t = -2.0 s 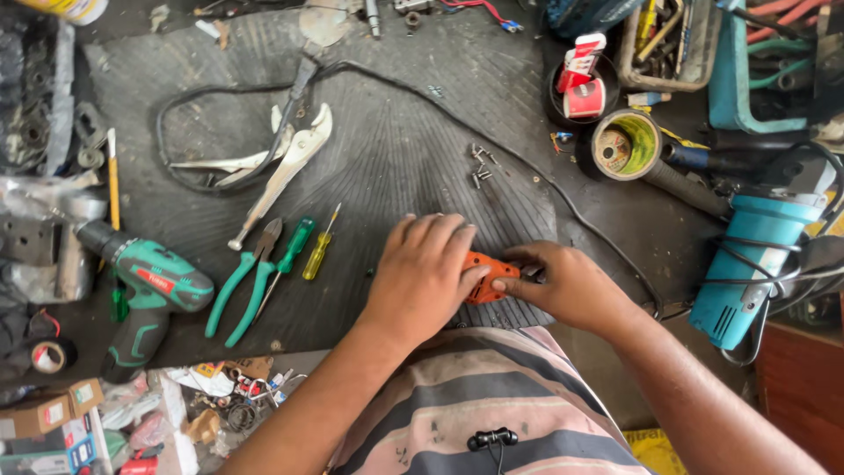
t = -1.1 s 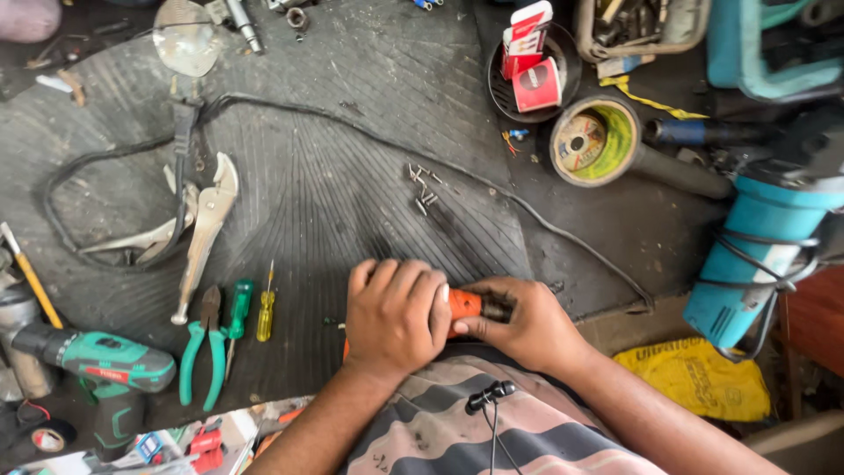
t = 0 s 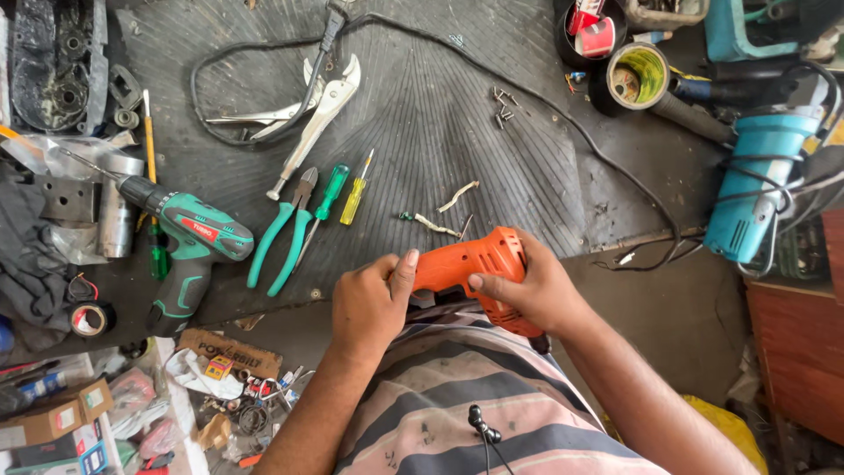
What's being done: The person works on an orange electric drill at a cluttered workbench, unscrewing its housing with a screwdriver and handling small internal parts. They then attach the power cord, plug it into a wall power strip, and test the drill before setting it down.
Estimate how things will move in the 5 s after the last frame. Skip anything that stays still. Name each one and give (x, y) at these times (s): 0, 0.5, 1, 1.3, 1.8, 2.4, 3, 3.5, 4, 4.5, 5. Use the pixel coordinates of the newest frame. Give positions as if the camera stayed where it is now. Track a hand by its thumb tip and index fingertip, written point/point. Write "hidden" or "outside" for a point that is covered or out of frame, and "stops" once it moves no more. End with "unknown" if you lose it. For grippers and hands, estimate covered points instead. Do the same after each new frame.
orange electric drill: (483, 265) (484, 282) (498, 186) (493, 178) (535, 168) stops
left hand: (409, 255)/(395, 282) (404, 302)/(400, 287) (351, 226)/(343, 212) (484, 138)/(488, 128) (482, 116)/(481, 117) (556, 134)/(553, 137) (575, 141)/(575, 148) (485, 165)/(479, 166) stops
right hand: (476, 285)/(486, 250) (499, 288)/(514, 252) (495, 196)/(528, 145) (486, 197)/(521, 133) (585, 167)/(583, 149) (573, 165)/(583, 143) (593, 152)/(606, 134) (571, 218)/(565, 213) (569, 209)/(567, 206) (571, 214)/(567, 206) (568, 214)/(561, 211)

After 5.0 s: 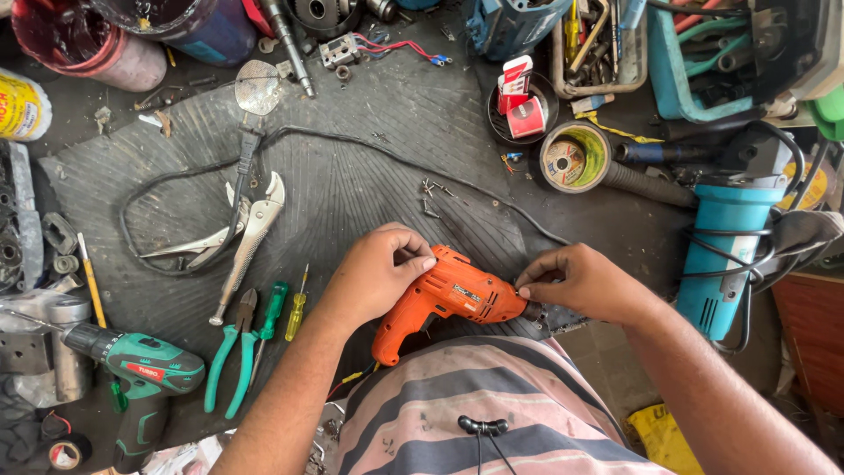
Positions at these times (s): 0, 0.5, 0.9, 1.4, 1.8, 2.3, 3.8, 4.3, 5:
left hand: (431, 261)/(425, 258) (432, 256)/(421, 258) (437, 259)/(426, 249) (413, 207)/(431, 197) (403, 205)/(396, 202) (410, 287)/(403, 271) (418, 299)/(411, 290) (409, 254)/(407, 239) (428, 185)/(422, 177)
right hand: (524, 295)/(519, 288) (530, 296)/(527, 292) (527, 295)/(523, 283) (505, 252)/(508, 230) (449, 198)/(448, 188) (517, 286)/(511, 269) (507, 318)/(516, 311) (508, 317)/(528, 315) (438, 187)/(450, 181)

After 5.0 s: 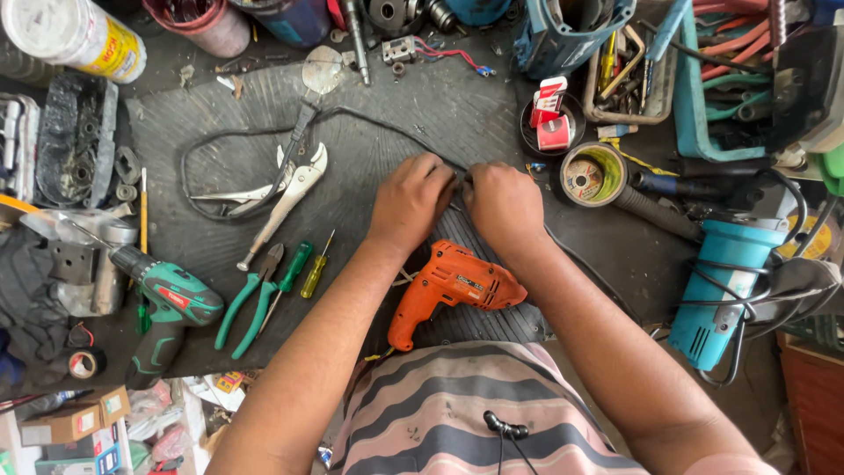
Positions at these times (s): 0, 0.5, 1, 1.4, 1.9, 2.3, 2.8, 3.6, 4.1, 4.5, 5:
left hand: (456, 180)/(451, 172) (391, 312)/(389, 306) (395, 319)/(391, 314) (402, 316)/(405, 300) (403, 325)/(404, 308) (398, 313)/(402, 297) (455, 215)/(464, 196) (409, 286)/(407, 286) (410, 357)/(403, 350) (409, 348)/(398, 340) (413, 353)/(410, 345)
right hand: (464, 186)/(475, 183) (530, 272)/(531, 262) (505, 328)/(500, 324) (494, 325)/(488, 320) (492, 325)/(487, 319) (493, 320)/(485, 317) (490, 314)/(481, 314) (445, 357)/(458, 347) (420, 341)/(405, 312) (419, 346)/(406, 309) (419, 342)/(414, 302)

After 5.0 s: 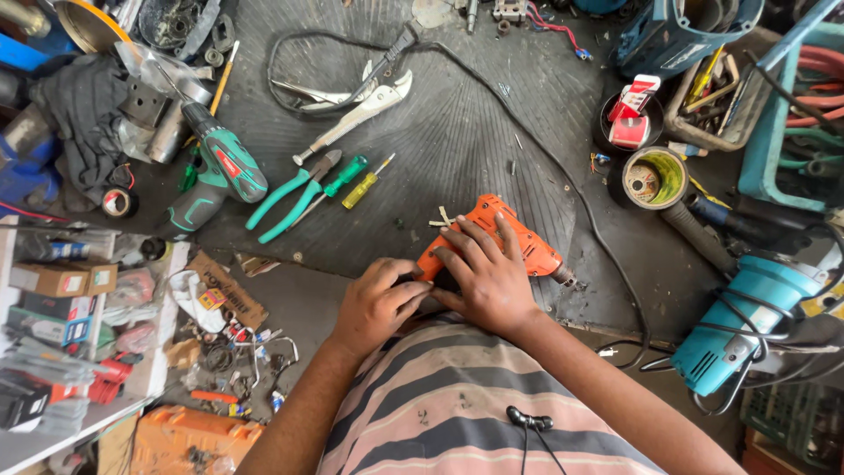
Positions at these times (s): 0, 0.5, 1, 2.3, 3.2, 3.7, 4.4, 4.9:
green-handled screwdriver: (332, 187) (332, 187) (363, 183) hidden (416, 289) (409, 314) (423, 325) (429, 302)
left hand: (426, 296)/(428, 286) (371, 229)/(377, 201) (360, 203)/(367, 154) (417, 320)/(434, 302) (424, 330)/(431, 311) (410, 309)/(425, 298) (425, 322)/(436, 323) (418, 315)/(424, 308)
right hand: (434, 290)/(443, 249) (428, 285)/(440, 235) (424, 298)/(444, 241) (434, 324)/(411, 287) (449, 279)/(436, 248) (446, 277)/(433, 239) (443, 268)/(439, 245) (448, 280)/(435, 246)

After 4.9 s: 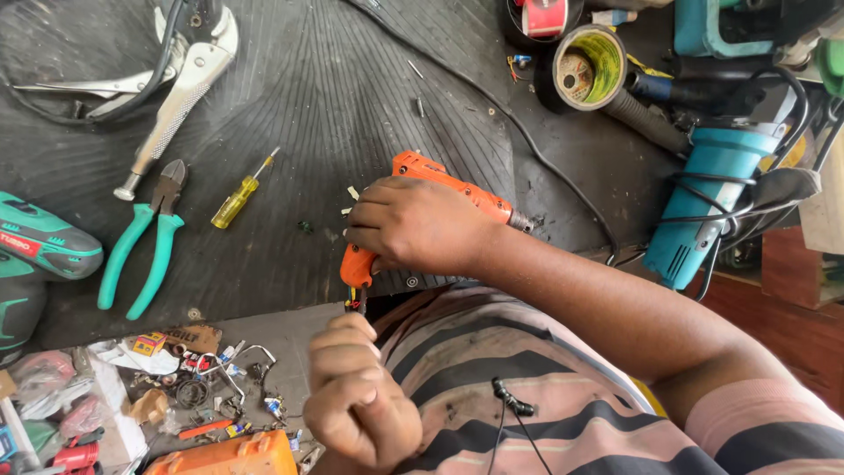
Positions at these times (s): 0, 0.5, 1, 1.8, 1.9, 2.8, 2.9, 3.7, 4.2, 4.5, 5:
green-handled screwdriver: (370, 335) (367, 304) (369, 324) (373, 357) (373, 362) (343, 363) (344, 358) (351, 328) (354, 312) (274, 315) (295, 299)
left hand: (360, 367)/(364, 354) (409, 396)/(406, 395) (417, 378)/(403, 375) (387, 363)/(385, 360) (373, 358)/(383, 335) (359, 339)/(366, 325) (376, 366)/(393, 357) (354, 359)/(369, 353) (361, 315)/(347, 283) (302, 310)/(199, 329) (326, 292)/(265, 287)
right hand: (386, 268)/(356, 235) (388, 273)/(355, 238) (385, 267)/(359, 236) (388, 277)/(356, 239) (385, 270)/(354, 235) (373, 255)/(368, 242) (374, 258)/(373, 244) (374, 256)/(371, 242) (371, 268)/(325, 226) (359, 260)/(316, 202) (359, 265)/(325, 207)

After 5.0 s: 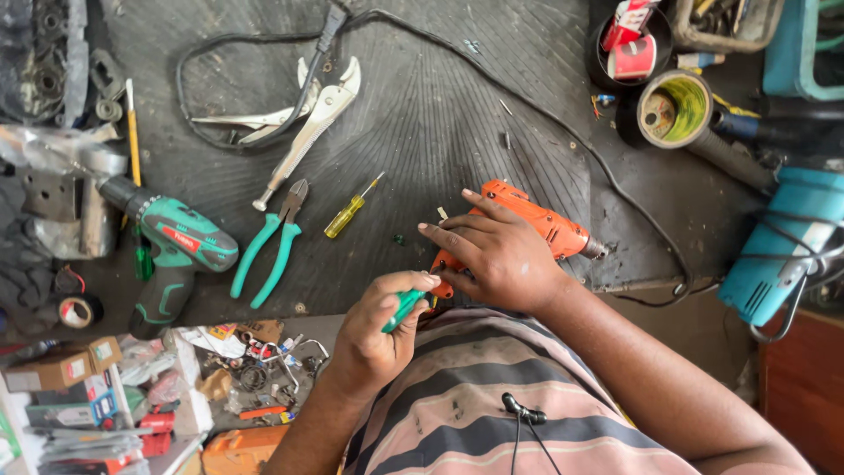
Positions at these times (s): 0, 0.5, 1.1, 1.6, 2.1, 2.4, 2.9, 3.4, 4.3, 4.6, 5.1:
orange electric drill: (514, 215) (518, 219) (522, 217) (521, 213) (515, 204) (506, 197) (507, 197) (510, 198) (508, 200) (515, 202) (510, 195)
green-handled screwdriver: (407, 303) (408, 276) (424, 298) (439, 319) (446, 295) (440, 314) (440, 303) (440, 292) hidden hidden hidden
left hand: (425, 299)/(396, 293) (417, 283)/(402, 250) (431, 288)/(463, 285) (462, 334)/(467, 284) (454, 295)/(444, 261) (461, 303)/(439, 278) (451, 279)/(433, 251) (446, 285)/(438, 263) (461, 313)/(471, 317) (454, 302)/(466, 298) (454, 277)/(461, 290)
right hand: (446, 277)/(423, 226) (442, 276)/(426, 232) (457, 266)/(448, 243) (451, 268)/(444, 254) (444, 268)/(434, 257) (447, 262)/(435, 254) (440, 252)/(426, 241) (439, 260)/(438, 245) (456, 265)/(440, 258) (453, 274)/(439, 253) (466, 282)/(454, 250)

